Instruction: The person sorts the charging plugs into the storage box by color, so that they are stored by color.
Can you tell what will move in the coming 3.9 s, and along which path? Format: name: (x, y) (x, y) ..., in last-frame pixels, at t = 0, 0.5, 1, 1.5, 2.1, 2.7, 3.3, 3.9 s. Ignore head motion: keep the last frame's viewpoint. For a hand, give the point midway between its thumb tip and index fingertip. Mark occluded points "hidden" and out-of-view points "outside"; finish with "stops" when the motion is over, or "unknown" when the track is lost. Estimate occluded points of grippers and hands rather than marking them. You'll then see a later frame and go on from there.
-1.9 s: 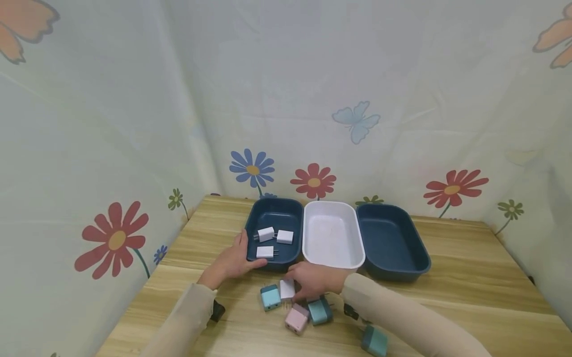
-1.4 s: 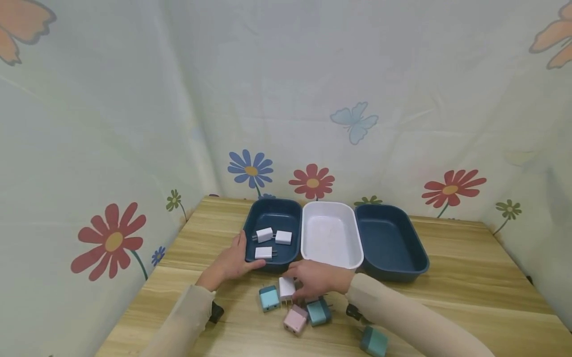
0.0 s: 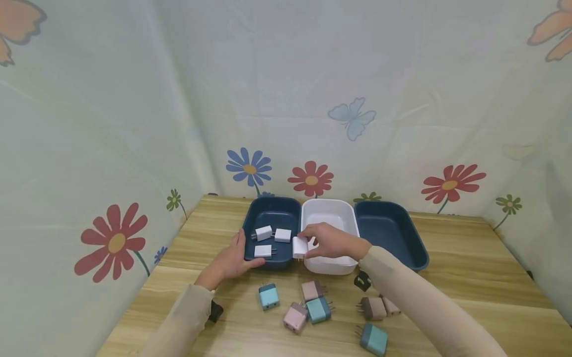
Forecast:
white charging plug: (299, 247) (294, 245) (289, 241) (288, 241) (286, 242) stops
right hand: (294, 247) (288, 244) (284, 239) (283, 239) (281, 241) (282, 241) (288, 237) (314, 234)

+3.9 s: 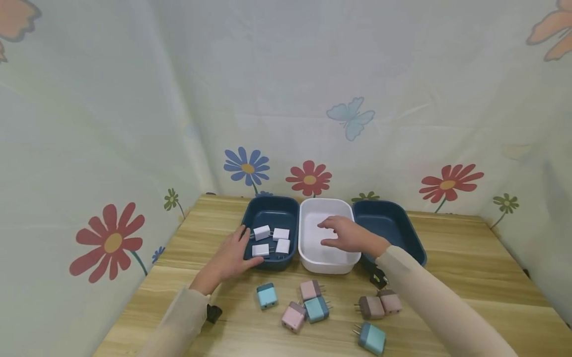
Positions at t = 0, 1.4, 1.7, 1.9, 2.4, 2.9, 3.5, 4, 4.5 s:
teal charging plug: (266, 296) (267, 295) (267, 296) (267, 296) (270, 296) (271, 296) (276, 283) (295, 260) (309, 243)
left hand: (252, 242) (269, 295) (267, 296) (267, 296) (269, 297) (268, 295) (274, 281) (292, 259) (306, 243)
right hand: (313, 234) (342, 244) unknown

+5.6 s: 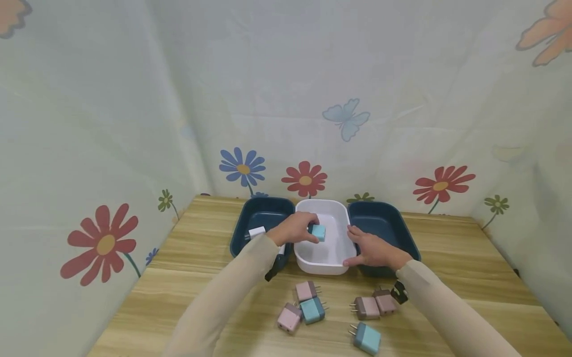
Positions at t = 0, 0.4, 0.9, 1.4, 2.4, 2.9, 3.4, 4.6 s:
left hand: (313, 233) (312, 231) (310, 230) (310, 228) (308, 245) (308, 280) (309, 303) (314, 309)

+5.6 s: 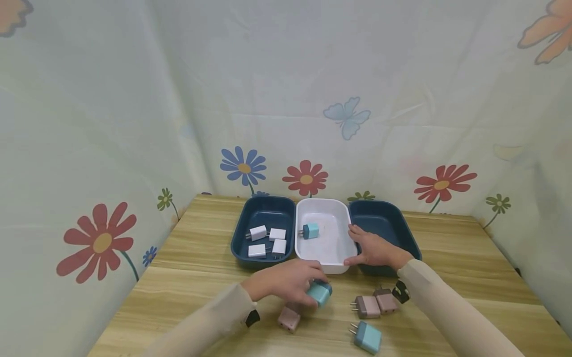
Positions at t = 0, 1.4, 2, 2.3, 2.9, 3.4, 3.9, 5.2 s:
teal charging plug: (320, 293) (315, 251) (314, 247) (313, 248) (312, 249) (312, 249) (311, 248) (307, 248)
left hand: (317, 291) (313, 249) (313, 245) (312, 245) (309, 247) (309, 246) (308, 245) (319, 269)

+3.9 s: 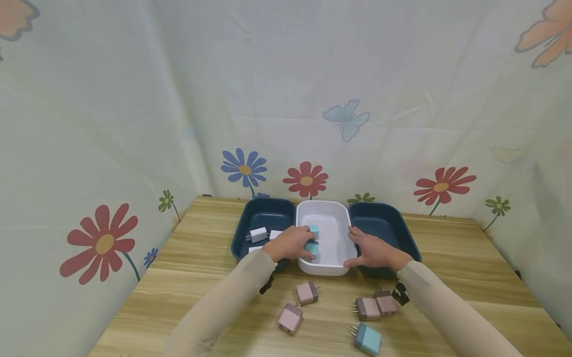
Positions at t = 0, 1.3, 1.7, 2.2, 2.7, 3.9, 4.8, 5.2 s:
teal charging plug: (368, 339) (368, 339) (368, 339) (368, 339) (367, 338) (359, 336) (336, 306) (324, 285)
left hand: (308, 246) (319, 271) (328, 286) (344, 310) (353, 327) (350, 330) (327, 303) (316, 282)

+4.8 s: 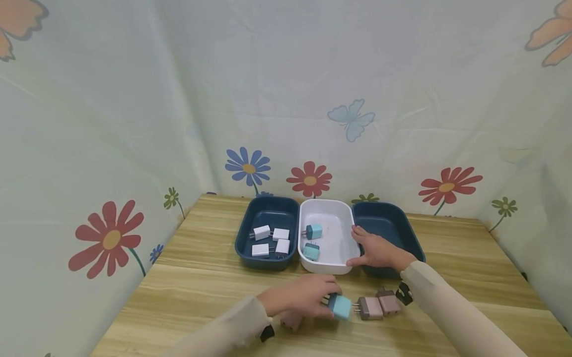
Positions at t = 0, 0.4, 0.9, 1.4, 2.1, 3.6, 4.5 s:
teal charging plug: (340, 306) (327, 285) (323, 258) (327, 246) stops
left hand: (331, 303) (319, 283) (315, 255) (319, 245) (324, 243) (320, 237) (317, 268)
right hand: (341, 246) (341, 246) (341, 245) (341, 246) (341, 246) (342, 245) (370, 239)

